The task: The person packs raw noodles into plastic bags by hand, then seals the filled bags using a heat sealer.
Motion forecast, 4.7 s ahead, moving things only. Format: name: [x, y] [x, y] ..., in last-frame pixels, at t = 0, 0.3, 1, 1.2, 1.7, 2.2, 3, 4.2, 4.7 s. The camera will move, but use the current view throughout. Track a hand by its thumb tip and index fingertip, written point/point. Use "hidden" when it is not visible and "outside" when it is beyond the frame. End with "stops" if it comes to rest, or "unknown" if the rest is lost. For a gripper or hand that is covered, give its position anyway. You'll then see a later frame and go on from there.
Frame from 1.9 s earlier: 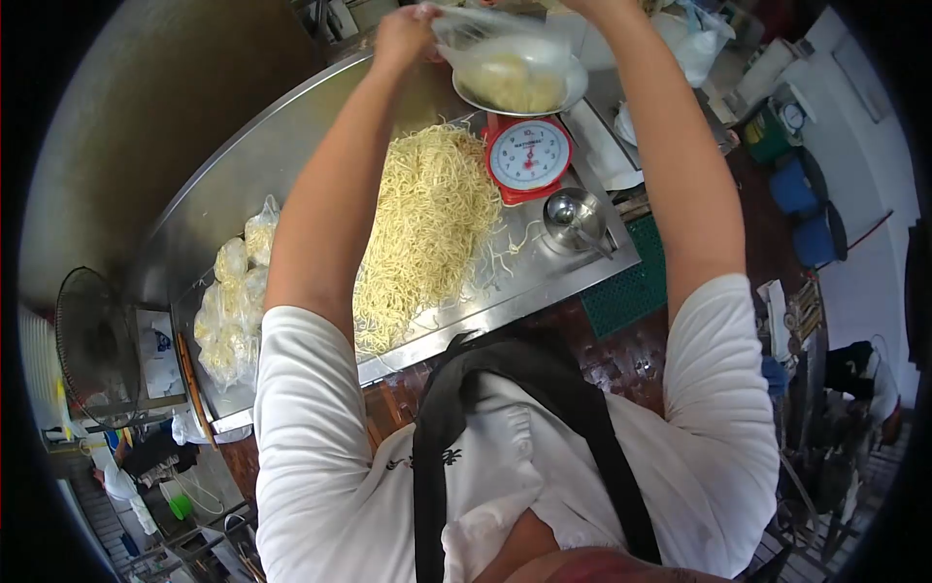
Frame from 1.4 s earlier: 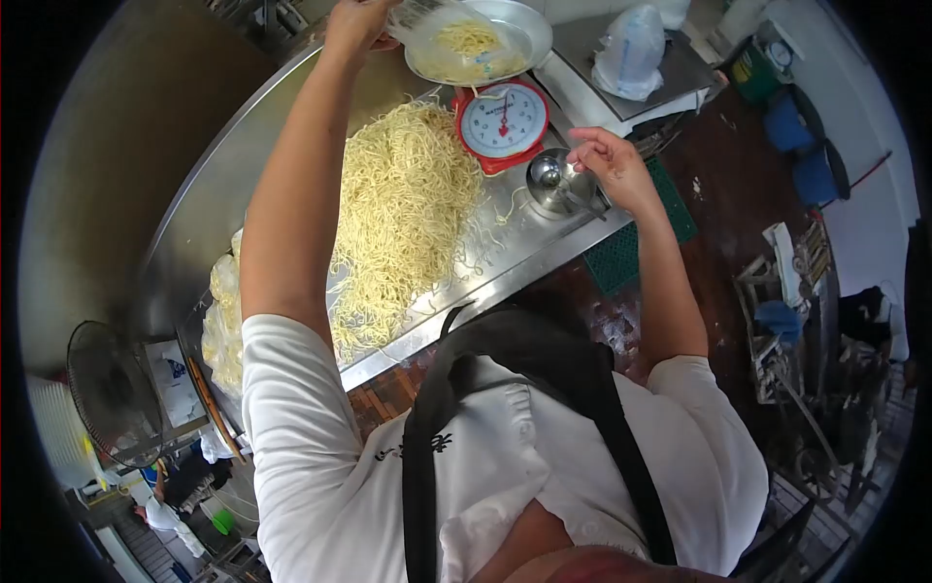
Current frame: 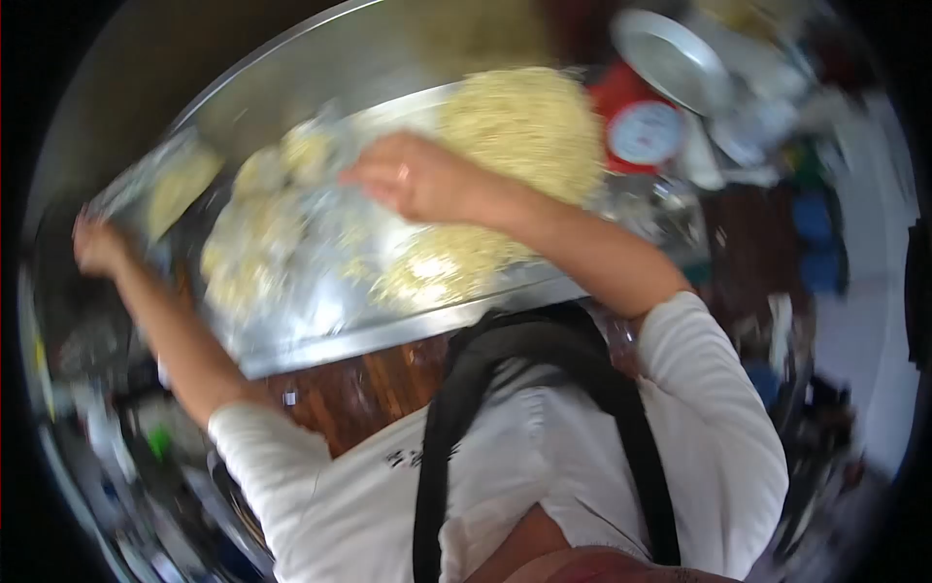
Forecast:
clear plastic bag of noodles: [175, 187] [252, 194] [263, 208] stops
clear plastic bag for noodles: hidden hidden hidden hidden hidden [777, 127] [798, 129] [784, 105] [824, 104]
left hand: [97, 213]/[91, 211] [205, 177]/[197, 176] [700, 175]/[696, 168] [710, 191]/[708, 185] [775, 187]/[772, 183] [766, 115]/[761, 104] [798, 95]/[797, 91] [774, 28]/[761, 26] unknown
right hand: [371, 193]/[354, 185] [622, 209]/[615, 200] [785, 112]/[783, 104] [797, 121]/[793, 112] [802, 118]/[804, 117] [845, 132]/[844, 130] [799, 195]/[798, 188] [787, 150]/[782, 146] [793, 125]/[816, 126]

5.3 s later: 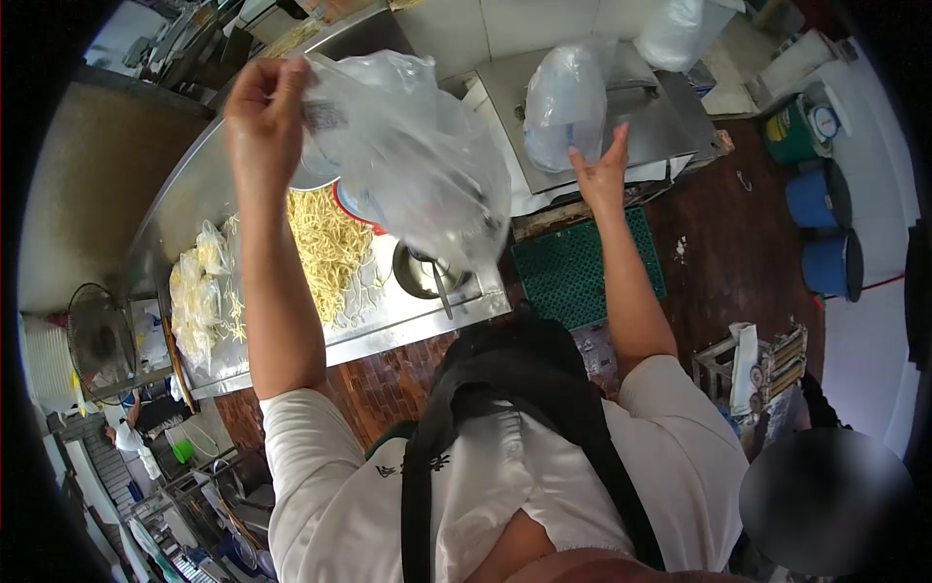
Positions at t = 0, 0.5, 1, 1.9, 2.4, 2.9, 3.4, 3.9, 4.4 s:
clear plastic bag for noodles: [415, 153] [407, 275] [295, 355] [236, 365] [237, 370] [189, 247] [174, 284] [231, 278] [247, 296]
left hand: [298, 59]/[300, 76] [324, 158]/[318, 185] [204, 321]/[214, 333] [228, 384]/[226, 377] [219, 382]/[222, 375] [167, 255]/[162, 247] [186, 319]/[179, 308] [239, 308]/[239, 306] [253, 296]/[250, 281]
right hand: [569, 152]/[624, 125] [451, 246]/[458, 172] [344, 305]/[319, 255] [228, 340]/[220, 320] [257, 270]/[249, 262] [56, 259]/[61, 255] [175, 286]/[176, 272] [239, 288]/[236, 284] [262, 299]/[255, 290]

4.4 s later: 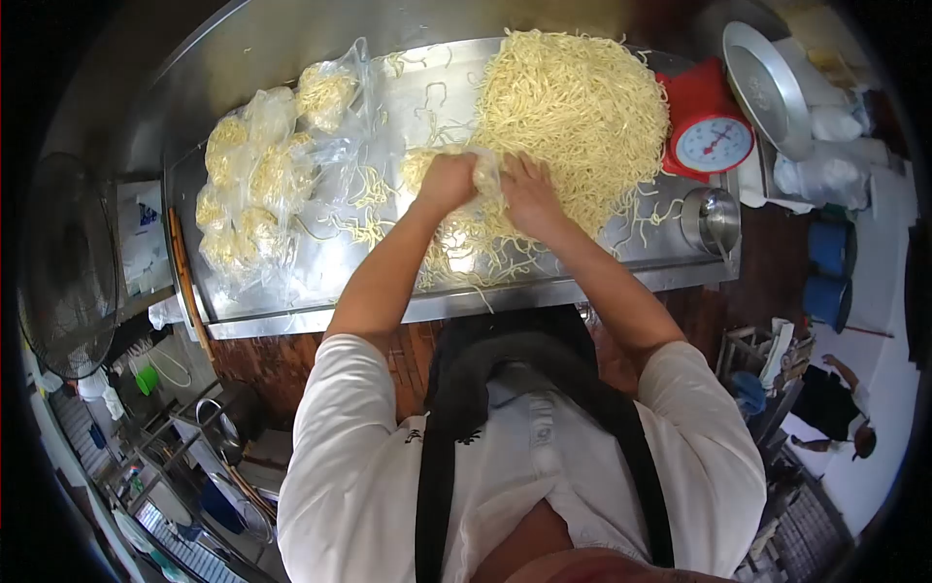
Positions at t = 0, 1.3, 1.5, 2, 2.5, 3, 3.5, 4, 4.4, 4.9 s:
clear plastic bag for noodles: [454, 178] [438, 185] [458, 194] [457, 225] [429, 227] [415, 215] [468, 213] [875, 171] [846, 146] [840, 160]
left hand: [471, 180]/[471, 156] [493, 218]/[494, 221] [440, 192]/[433, 172] [455, 226]/[452, 201] [414, 246]/[404, 217] [433, 242]/[430, 245] [393, 197]/[398, 197] unknown
right hand: [512, 191]/[501, 174] [430, 203]/[424, 204] [485, 201]/[469, 188] [479, 190]/[465, 178] [559, 67]/[590, 58] [440, 217]/[424, 174] [553, 190]/[544, 179] unknown

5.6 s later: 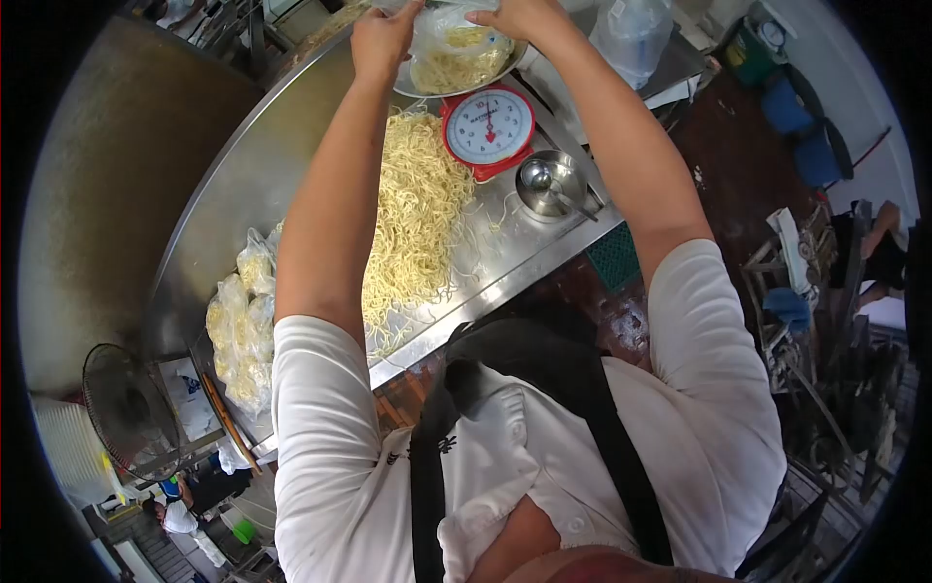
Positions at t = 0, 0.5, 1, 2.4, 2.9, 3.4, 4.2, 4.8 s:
clear plastic bag for noodles: [459, 52] [457, 57] [365, 187] [350, 335] [401, 301] [363, 335] [398, 59] [422, 66]
left hand: [413, 2]/[401, 21] [410, 16]/[421, 23] [283, 164]/[312, 156] [337, 349]/[319, 325] [402, 320]/[396, 313] [333, 326]/[337, 320] [304, 41]/[320, 37] [347, 3]/[334, 18]
right hand: [473, 17]/outside [435, 20]/[437, 3] [386, 158]/[375, 146] [299, 310]/[289, 307] [159, 157]/[159, 140] [363, 304]/[350, 276] outside [556, 177]/[544, 166]

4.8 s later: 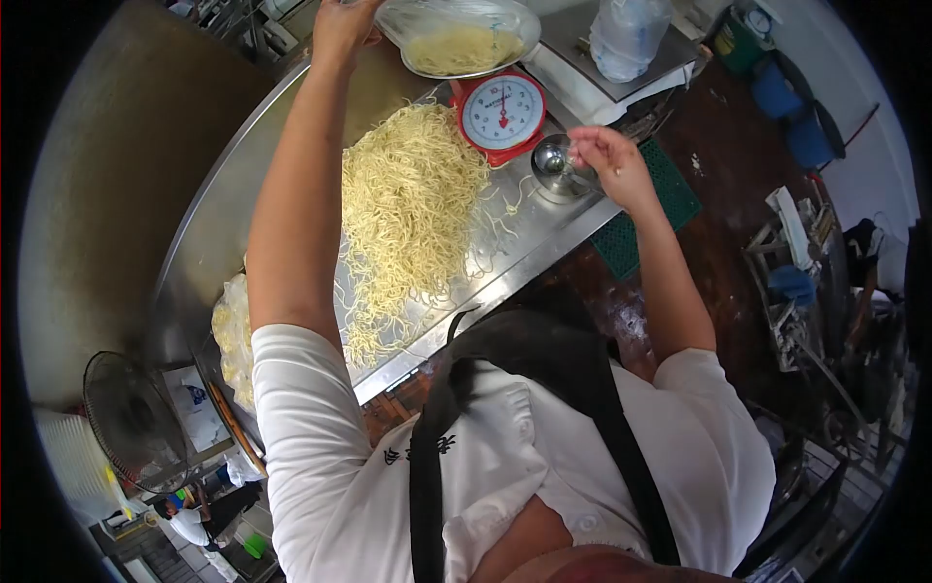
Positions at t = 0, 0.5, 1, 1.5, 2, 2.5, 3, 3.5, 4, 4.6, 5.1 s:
clear plastic bag for noodles: [457, 39] [467, 37] [432, 215] [446, 271] [453, 274] [443, 271] [465, 284] [442, 242] [424, 23] [456, 50] [453, 55]
left hand: outside [405, 9]/[419, 7] [371, 235]/[386, 211] [395, 303]/[393, 288] [392, 288]/[405, 285] [419, 283]/[406, 255] [431, 303]/[429, 297] [362, 237]/[385, 238] [334, 36]/[352, 32] [395, 21]/[400, 25] [399, 24]/[410, 28]
right hand: [584, 143]/[572, 134] [532, 67]/[521, 53] [441, 203]/[422, 183] [440, 285]/[439, 284] [452, 287]/[455, 277] [302, 213]/[291, 217] [258, 104]/[256, 82] [451, 235]/[448, 223] outside [552, 56]/[552, 25] [495, 49]/[477, 34]

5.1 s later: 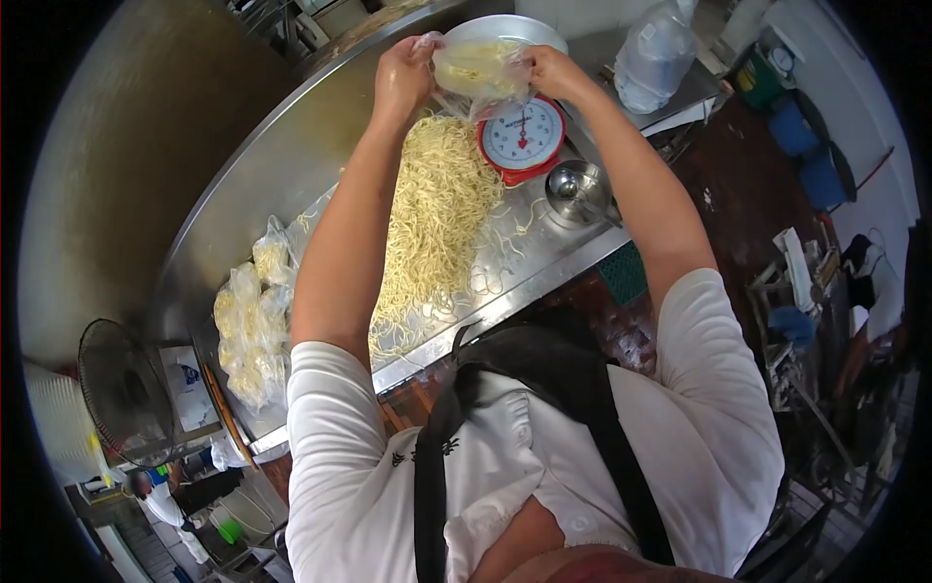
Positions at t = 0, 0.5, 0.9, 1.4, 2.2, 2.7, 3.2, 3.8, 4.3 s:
clear plastic bag for noodles: [479, 73] [421, 208] [404, 304] [380, 319] [194, 319] [243, 311] stops
pile of raw yellow noodles: [437, 207] [437, 207] [437, 207] [437, 207] [437, 207] [429, 225] [400, 237] [394, 261] [385, 251]
left hand: [431, 39]/[441, 44] [335, 196]/[355, 196] [317, 310]/[333, 305] [287, 334]/[302, 328] [157, 352]/[161, 341] [314, 322]/[311, 318] [380, 261]/[356, 254] [375, 264]/[366, 249] [369, 290]/[368, 281]
right hand: [521, 72]/[504, 55] [429, 200]/[416, 193] [388, 292]/[375, 287] [353, 328]/[354, 315] [380, 273]/[384, 246] [422, 166]/[435, 145] [362, 205]/[361, 198] [370, 219]/[368, 218] [387, 223]/[382, 210]

